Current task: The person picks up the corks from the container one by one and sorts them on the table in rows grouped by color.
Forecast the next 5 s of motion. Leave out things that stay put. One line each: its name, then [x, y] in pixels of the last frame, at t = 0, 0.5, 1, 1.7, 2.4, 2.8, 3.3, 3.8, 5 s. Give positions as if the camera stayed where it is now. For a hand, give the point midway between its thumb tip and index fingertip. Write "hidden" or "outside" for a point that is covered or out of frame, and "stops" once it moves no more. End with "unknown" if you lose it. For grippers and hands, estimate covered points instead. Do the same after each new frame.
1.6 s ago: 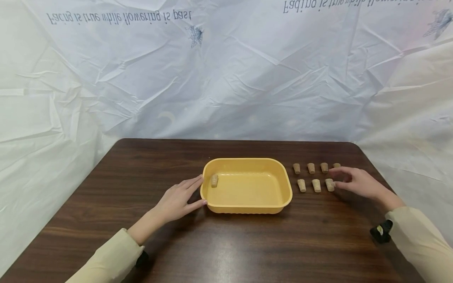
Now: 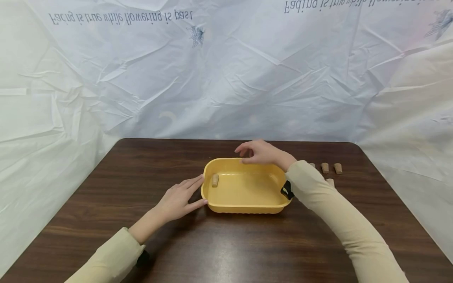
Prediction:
light tan cork: [215, 180] [215, 180] [215, 180] [214, 181] [232, 166] [253, 164] [275, 165] [297, 172] [342, 184]
right hand: [239, 158] [226, 170] [220, 178] [217, 184] [232, 168] [254, 165] [277, 166] [301, 173] [346, 186]

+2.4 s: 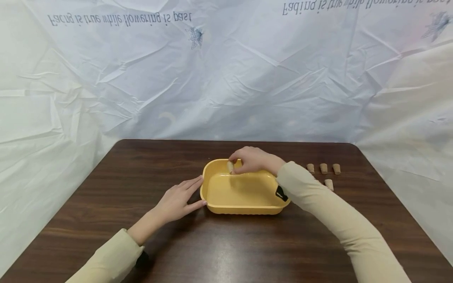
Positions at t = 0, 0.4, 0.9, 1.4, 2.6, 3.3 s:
light tan cork: [231, 167] [252, 164] [274, 165] [295, 172] [340, 185] [343, 186]
right hand: [231, 169] [253, 165] [276, 167] [299, 173] [345, 186] [348, 187]

